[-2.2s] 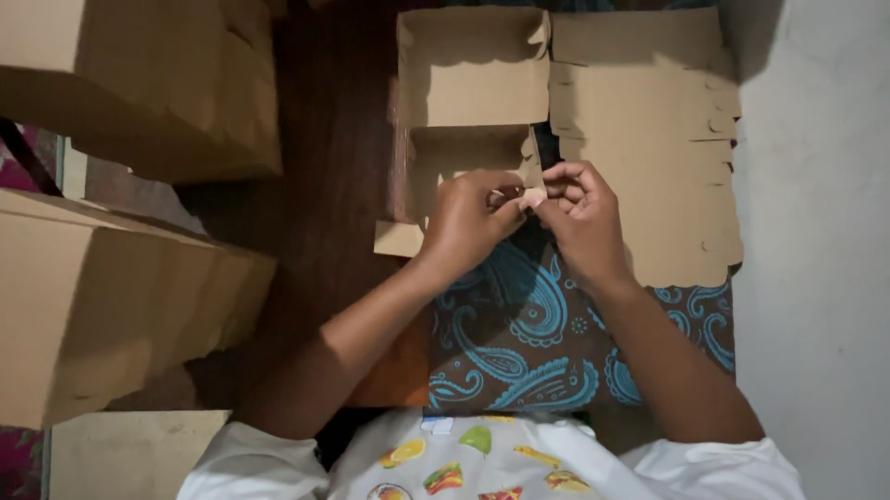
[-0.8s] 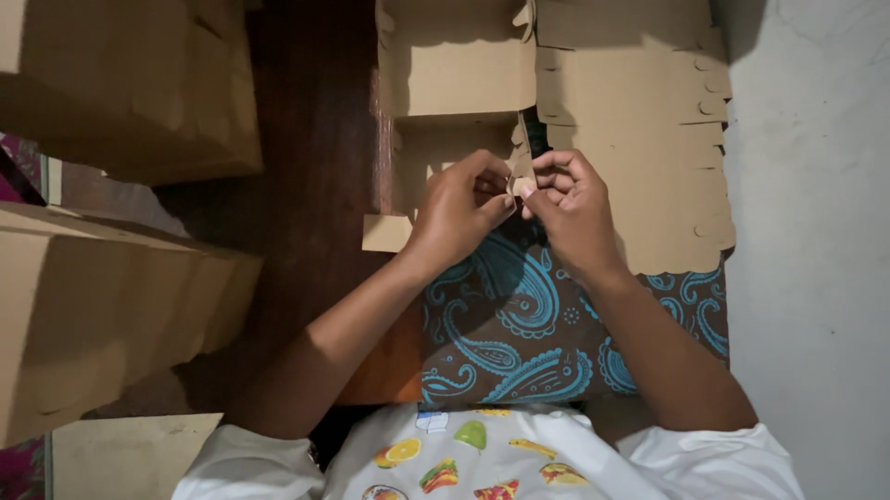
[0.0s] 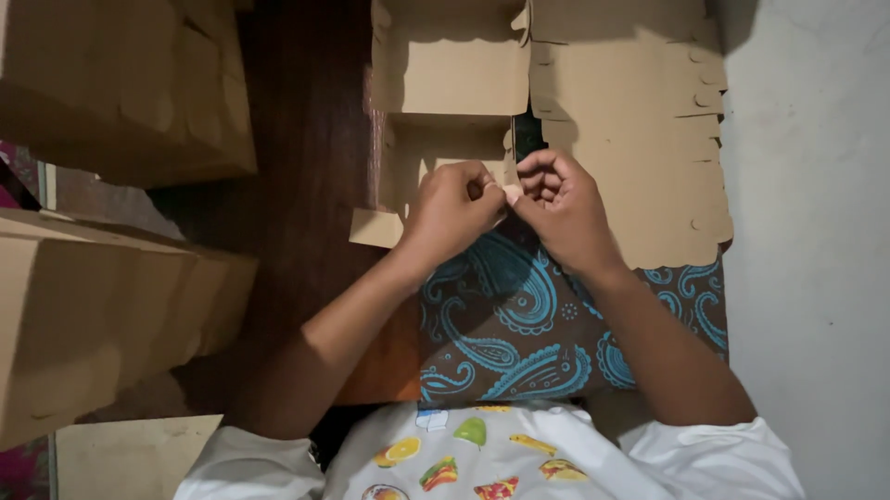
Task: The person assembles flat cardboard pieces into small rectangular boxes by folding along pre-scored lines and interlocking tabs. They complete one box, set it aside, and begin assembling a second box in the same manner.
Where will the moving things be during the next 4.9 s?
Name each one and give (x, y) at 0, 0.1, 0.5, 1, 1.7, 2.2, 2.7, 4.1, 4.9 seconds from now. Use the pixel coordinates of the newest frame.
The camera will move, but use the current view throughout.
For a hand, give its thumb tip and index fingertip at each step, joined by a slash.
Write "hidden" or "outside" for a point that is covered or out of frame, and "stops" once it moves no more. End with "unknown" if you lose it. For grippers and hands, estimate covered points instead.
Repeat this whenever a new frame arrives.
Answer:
brown cardboard clamshell box: (449, 114) (452, 114) (448, 114) (448, 119) (446, 120) (442, 121) (444, 120) (467, 123) (466, 129)
left hand: (497, 191)/(491, 199) (497, 191)/(491, 199) (498, 192)/(488, 203) (509, 193)/(494, 208) (509, 213)/(514, 206) (503, 205)/(499, 184) (508, 205)/(505, 182) (401, 154)/(397, 160) (419, 247)/(408, 222)
right hand: (510, 193)/(521, 166) (508, 196)/(520, 167) (505, 198)/(516, 166) (512, 206)/(517, 172) (527, 197)/(528, 170) (521, 190)/(525, 169) (512, 191)/(517, 174) (542, 188)/(532, 163) (415, 257)/(414, 238)

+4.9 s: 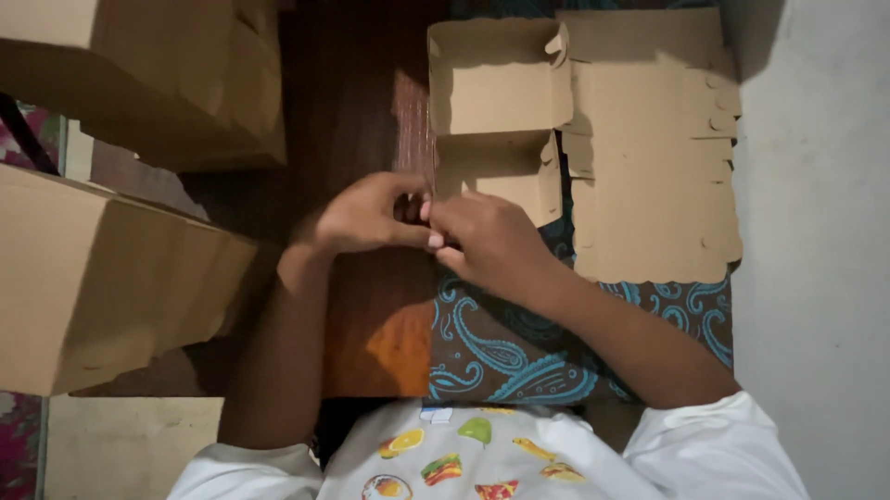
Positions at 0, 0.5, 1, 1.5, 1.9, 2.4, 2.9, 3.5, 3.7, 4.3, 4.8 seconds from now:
brown cardboard clamshell box: (495, 132) (491, 131) (488, 135) (493, 122) (502, 122) (519, 124) stops
left hand: (441, 243)/(431, 219) (451, 207)/(426, 212) (430, 201)/(428, 197) (420, 179)/(414, 191) (435, 184)/(434, 191) (450, 195)/(446, 195) (456, 185)/(450, 184) (458, 187)/(456, 188) (450, 183)/(446, 184) (459, 189)/(456, 194) (458, 193)/(453, 195)
right hand: (437, 252)/(438, 233) (445, 249)/(435, 231) (461, 252)/(448, 235) (463, 214)/(478, 205) (473, 206)/(468, 164) (469, 197)/(466, 193) (468, 191)/(459, 176) (484, 186)/(462, 165) (476, 196)/(486, 154) (469, 205)/(463, 184) (471, 201)/(465, 181)

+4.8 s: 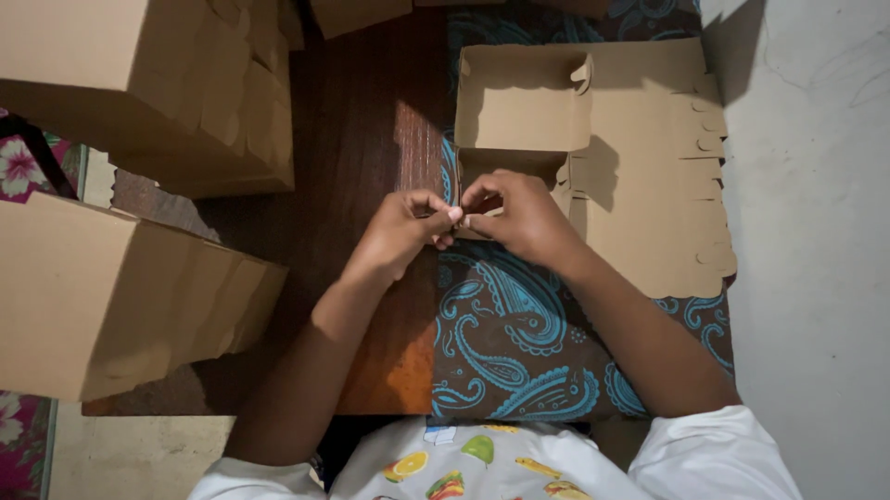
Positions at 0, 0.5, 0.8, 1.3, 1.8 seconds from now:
brown cardboard clamshell box: (517, 150) (507, 143) (505, 146) (501, 144) (481, 144)
left hand: (457, 215)/(452, 217) (465, 219)/(454, 218) (472, 220)/(455, 218) (431, 153)/(423, 122) (414, 147)/(406, 99)
right hand: (468, 223)/(463, 203) (478, 219)/(458, 190) (482, 222)/(464, 189) (563, 101)/(566, 83) (543, 139)/(551, 80)

